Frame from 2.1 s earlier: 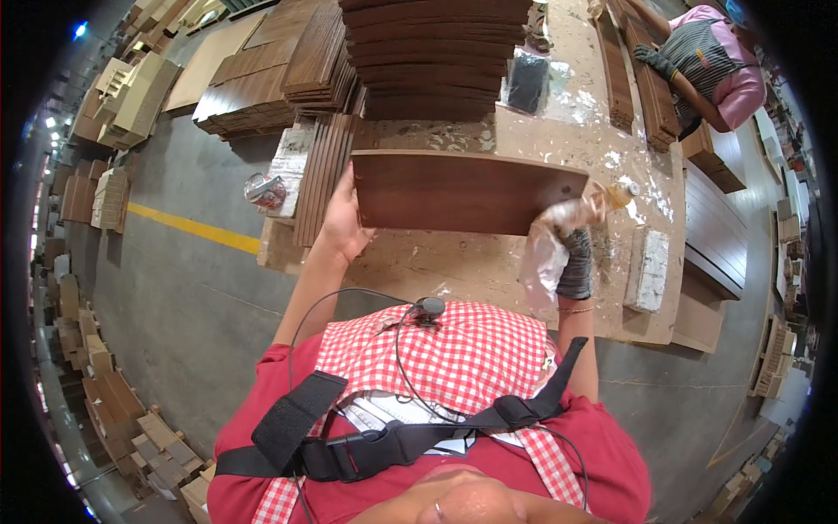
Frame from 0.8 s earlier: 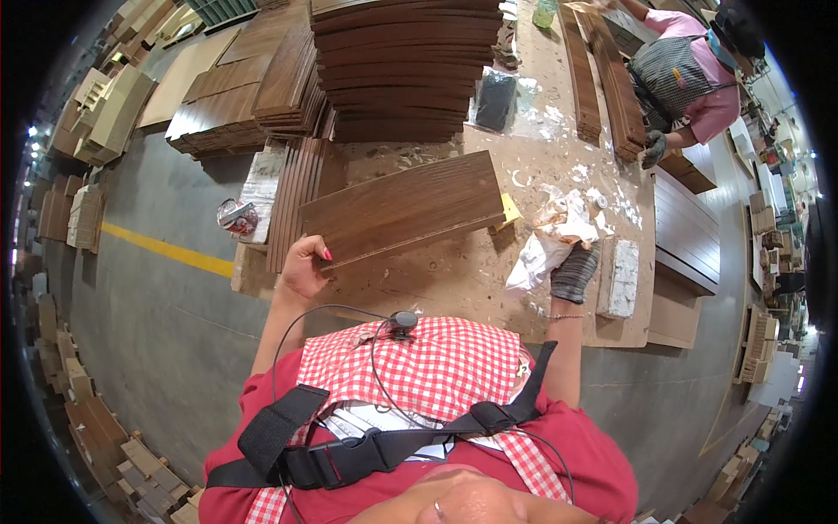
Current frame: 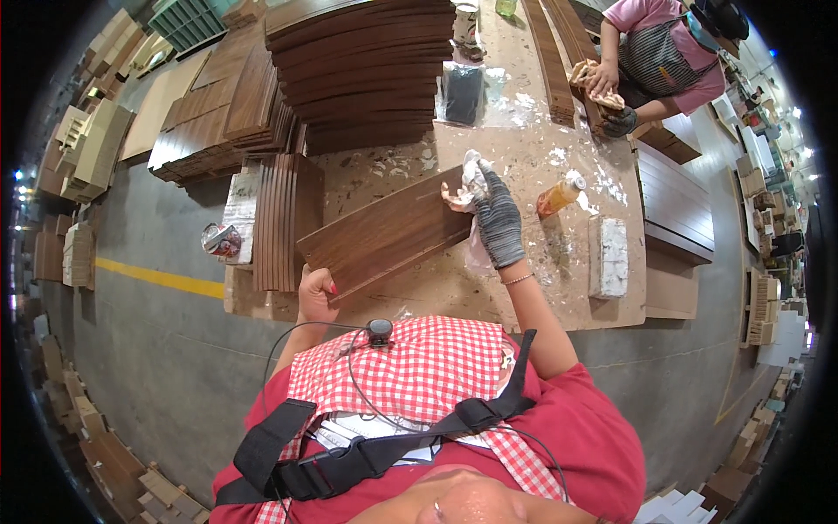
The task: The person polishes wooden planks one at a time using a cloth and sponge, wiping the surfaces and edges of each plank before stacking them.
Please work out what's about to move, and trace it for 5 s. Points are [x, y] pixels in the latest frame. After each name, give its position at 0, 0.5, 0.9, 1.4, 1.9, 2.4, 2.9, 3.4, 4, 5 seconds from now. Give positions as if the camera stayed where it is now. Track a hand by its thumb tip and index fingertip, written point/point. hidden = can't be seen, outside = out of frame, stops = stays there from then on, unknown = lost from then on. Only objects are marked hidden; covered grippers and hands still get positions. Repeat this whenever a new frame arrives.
brown wooden plank: [390, 232] [395, 239] [402, 230] [396, 223] [394, 222] [376, 209] [255, 203] [224, 102] [238, 82] [251, 89]
stained white cloth: [469, 191] [478, 197] [519, 173] [447, 159] [411, 169] [483, 211] [494, 232] [497, 234] [500, 239] [504, 230]
left hand: [333, 281]/[323, 295] [333, 279]/[324, 290] [342, 276]/[334, 282] [346, 282]/[335, 291] [348, 273]/[338, 282] [311, 262]/[302, 266] [206, 278]/[215, 254] [190, 140]/[200, 140] [218, 110]/[235, 119] [275, 217]/[294, 220]
right hand: [477, 191]/[481, 167] [473, 206]/[484, 176] [510, 182]/[522, 163] [440, 174]/[444, 146] [405, 191]/[407, 161] [493, 181]/[492, 170] [511, 213]/[509, 200] [516, 218]/[514, 205] [523, 223]/[521, 210] [531, 229]/[510, 216]

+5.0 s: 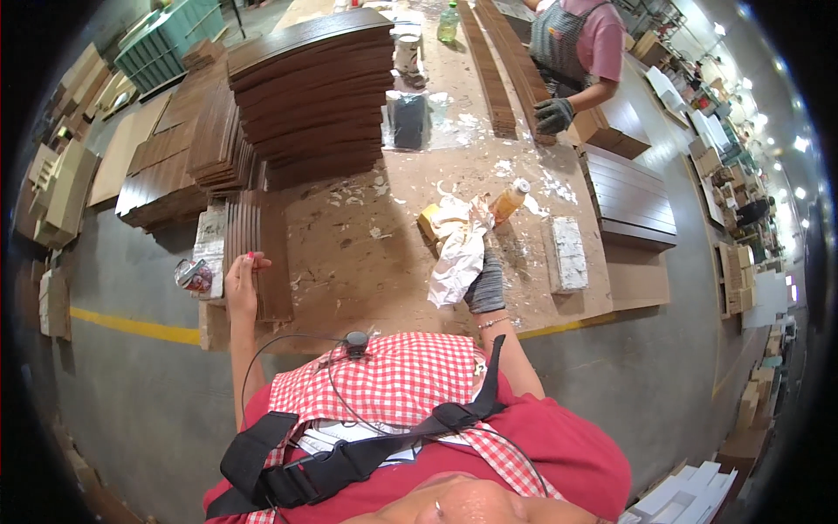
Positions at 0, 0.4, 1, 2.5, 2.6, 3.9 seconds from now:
stained white cloth: [460, 242] [545, 164] [514, 184] [555, 234] [559, 239] [578, 243]
plastic bottle of amber liquid: [509, 202] [509, 202] [498, 208] [545, 191] [555, 194] [559, 204]
bundle of brown wooden planks: [268, 249] [268, 249] [268, 249] [265, 244] [266, 242] [414, 264]
left hand: [244, 256]/[262, 257] [266, 269]/[260, 257] [274, 279]/[255, 248] [282, 283]/[249, 266] [282, 283]/[250, 268] [375, 299]/[374, 268]
right hand: [485, 238]/[463, 229] [549, 174]/[557, 153] [514, 184]/[524, 172] [561, 213]/[555, 214] [554, 220]/[554, 223] [588, 231]/[584, 221]

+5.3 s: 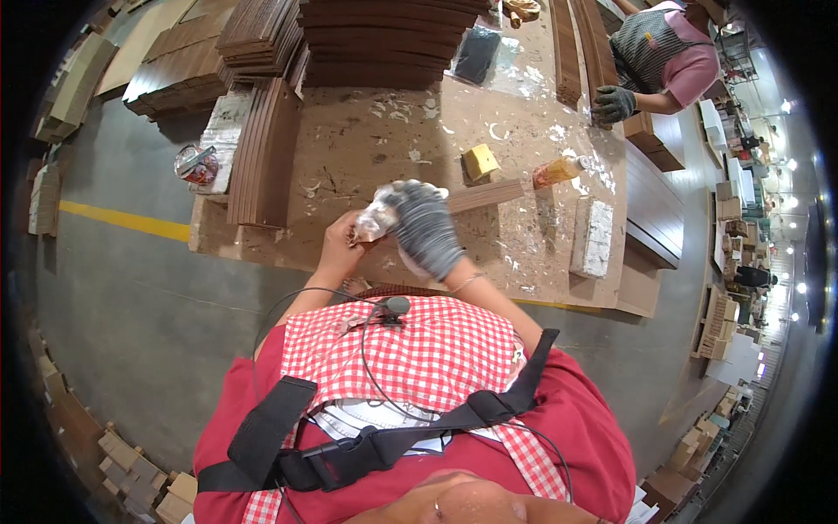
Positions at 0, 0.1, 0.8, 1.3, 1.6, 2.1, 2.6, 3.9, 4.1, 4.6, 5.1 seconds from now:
stained white cloth: [381, 214] [383, 214] [410, 205] [498, 177] [466, 175] [493, 179] [458, 191] [518, 170] [485, 180] [500, 179] [553, 227]
bundle of brown wooden planks: [452, 203] [457, 203] [473, 204] [438, 211] [434, 212] [437, 212] [434, 212] [443, 205] [430, 209] [433, 208] [434, 202]
left hand: [373, 239]/[372, 214] [376, 239]/[373, 216] [378, 243]/[378, 218] [387, 239]/[382, 216] [384, 239]/[382, 217] [382, 241]/[379, 217] [387, 239]/[382, 215] [377, 235]/[374, 216] [379, 237]/[375, 214] [385, 237]/[380, 214] [389, 214]/[380, 199]
right hand: [392, 218]/[389, 195] [392, 215]/[396, 192] [417, 205]/[418, 185] [511, 178]/[510, 168] [479, 178]/[477, 160] [507, 175]/[508, 169] [469, 186]/[469, 175] [528, 179]/[526, 168] [489, 195]/[494, 173] [505, 197]/[505, 179] [573, 232]/[574, 223]

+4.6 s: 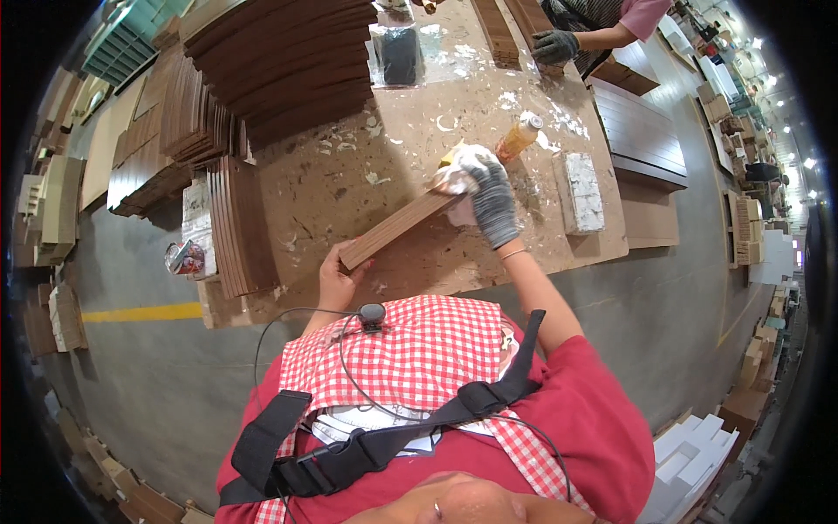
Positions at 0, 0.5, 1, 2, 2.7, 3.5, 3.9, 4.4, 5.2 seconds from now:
stained white cloth: [461, 170] [531, 198] [554, 210] [422, 205] [454, 178] [341, 260] [389, 272] [402, 278] [396, 228]
bundle of brown wooden planks: [405, 221] [400, 217] [432, 250] [398, 238] [409, 225] [414, 202] [431, 218] [436, 227] [444, 227]
left hand: [368, 264]/[356, 243] [360, 243]/[350, 231] [371, 258]/[383, 262] [381, 271]/[361, 241] [378, 261]/[364, 247] [363, 242]/[359, 229] [370, 232]/[370, 233] [381, 225]/[378, 242] [386, 281]/[371, 223]
right hand: [472, 186]/[465, 169] [552, 197]/[552, 186] [571, 215]/[581, 200] [428, 210]/[422, 193] [469, 184]/[463, 165] [355, 274]/[341, 255] [408, 286]/[402, 264] [415, 289]/[409, 270] [393, 252]/[394, 229]

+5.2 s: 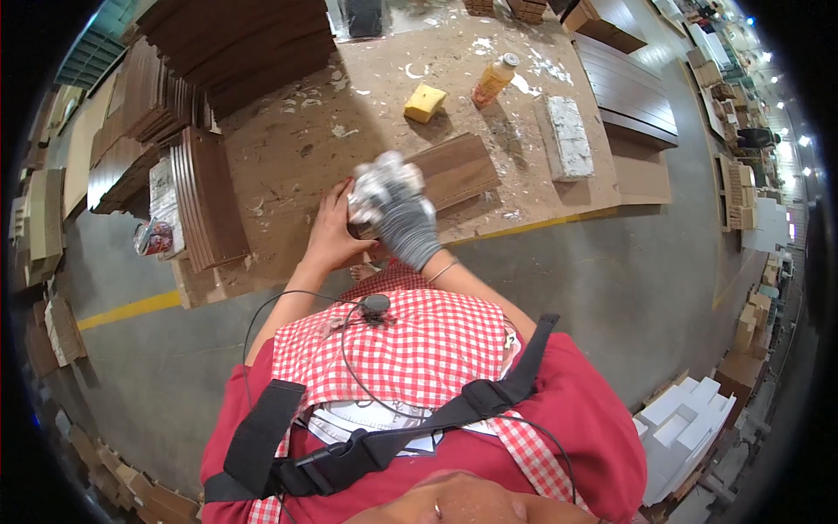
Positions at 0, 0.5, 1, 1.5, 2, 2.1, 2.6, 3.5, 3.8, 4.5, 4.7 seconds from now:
stained white cloth: [380, 185] [391, 203] [425, 189] [438, 190] [347, 260] [362, 242] [425, 179] [388, 189] [477, 143] [589, 167] [595, 160]
bundle of brown wooden planks: [432, 179] [438, 181] [414, 191] [411, 191] [435, 194] [437, 180] [432, 190] [445, 178] [419, 196] [445, 200] [452, 210]
left hand: [372, 243]/[352, 180] [374, 242]/[357, 181] [374, 242]/[357, 179] [353, 207]/[359, 183] [348, 203]/[357, 183] [350, 197]/[357, 174] [375, 241]/[361, 177] [386, 240]/[354, 178] [387, 246]/[356, 183] [400, 245]/[409, 188] [403, 251]/[412, 199]
right hand: [377, 210]/[377, 185] [390, 229]/[383, 203] [419, 218]/[420, 195] [423, 216]/[432, 188] [353, 269]/[346, 251] [383, 265]/[369, 239] [417, 204]/[424, 177] [388, 219]/[386, 195] [486, 163]/[482, 141] [607, 162]/[605, 153] [618, 159]/[618, 146]

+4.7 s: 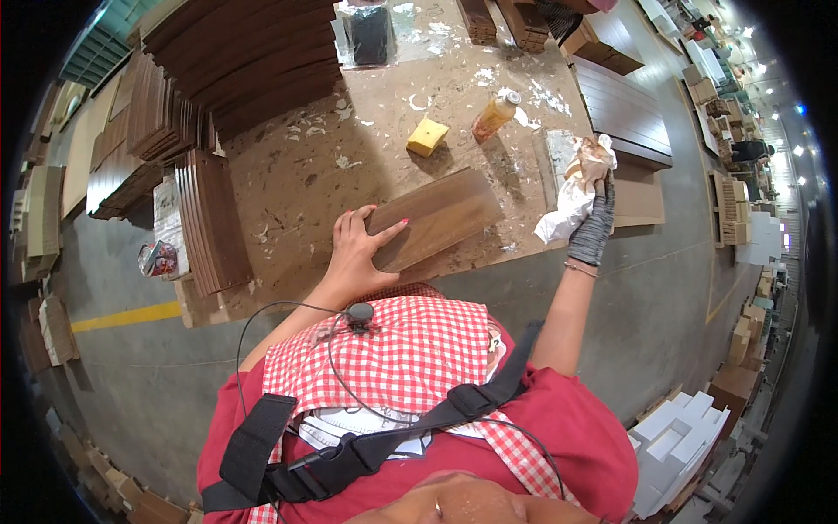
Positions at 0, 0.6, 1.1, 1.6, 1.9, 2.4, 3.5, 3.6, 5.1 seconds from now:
stained white cloth: [579, 186] [462, 151] [409, 128] [347, 240] [427, 181] [376, 190] hidden hidden [489, 179]
brown wooden plank: [432, 217] [407, 219] [381, 210] [351, 162] [332, 163] [384, 168] [395, 198] [391, 197] [128, 115]
left hand: [395, 274]/[405, 225] [355, 225]/[400, 234] [325, 227]/[388, 225] [295, 213]/[341, 203] [280, 220]/[343, 197] [365, 262]/[357, 213] [342, 258]/[309, 212] [343, 260]/[306, 211] [148, 128]/[110, 145]
right hand: [600, 183]/[601, 172] [471, 175]/[473, 151] [416, 158]/[413, 133] [377, 274]/[348, 258] [444, 182]/[437, 160] [404, 170]/[386, 160] unknown

